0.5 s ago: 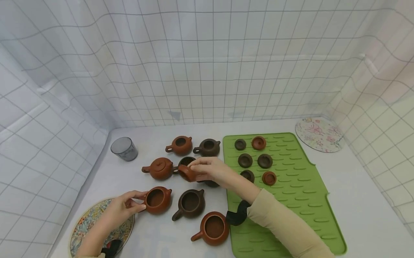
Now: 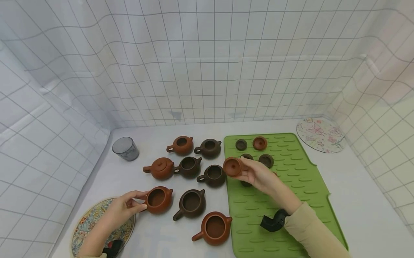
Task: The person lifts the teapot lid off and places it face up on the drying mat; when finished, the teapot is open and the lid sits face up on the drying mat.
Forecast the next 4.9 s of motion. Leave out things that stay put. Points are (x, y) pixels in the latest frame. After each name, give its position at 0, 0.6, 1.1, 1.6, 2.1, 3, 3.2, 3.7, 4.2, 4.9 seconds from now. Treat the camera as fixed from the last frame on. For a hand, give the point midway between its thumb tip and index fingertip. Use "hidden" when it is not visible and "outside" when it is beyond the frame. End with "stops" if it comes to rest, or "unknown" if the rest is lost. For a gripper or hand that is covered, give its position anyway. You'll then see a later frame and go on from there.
wide red clay teapot lid: (233, 167) (281, 144) stops
small red clay teapot lid: (161, 165) (161, 165) (161, 165) (161, 165) (161, 165) (161, 165) (161, 165) (160, 164) (160, 165) (191, 156)
left hand: (142, 200) (142, 201) (142, 201) (143, 198) (137, 163) (147, 164) stops
right hand: (229, 159) (278, 140) (281, 139) (283, 138) (237, 135) (149, 161) (149, 162) (151, 164) (152, 162) (185, 153)

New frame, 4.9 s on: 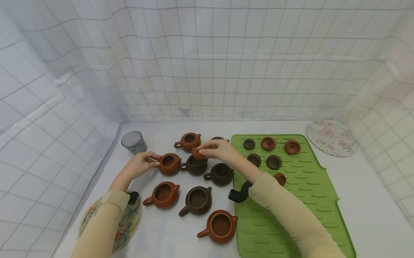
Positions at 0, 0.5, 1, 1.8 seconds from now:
small red clay teapot lid: (199, 153) (267, 155) (304, 166) (302, 169)
right hand: (193, 150) (263, 152) (299, 161) (297, 162)

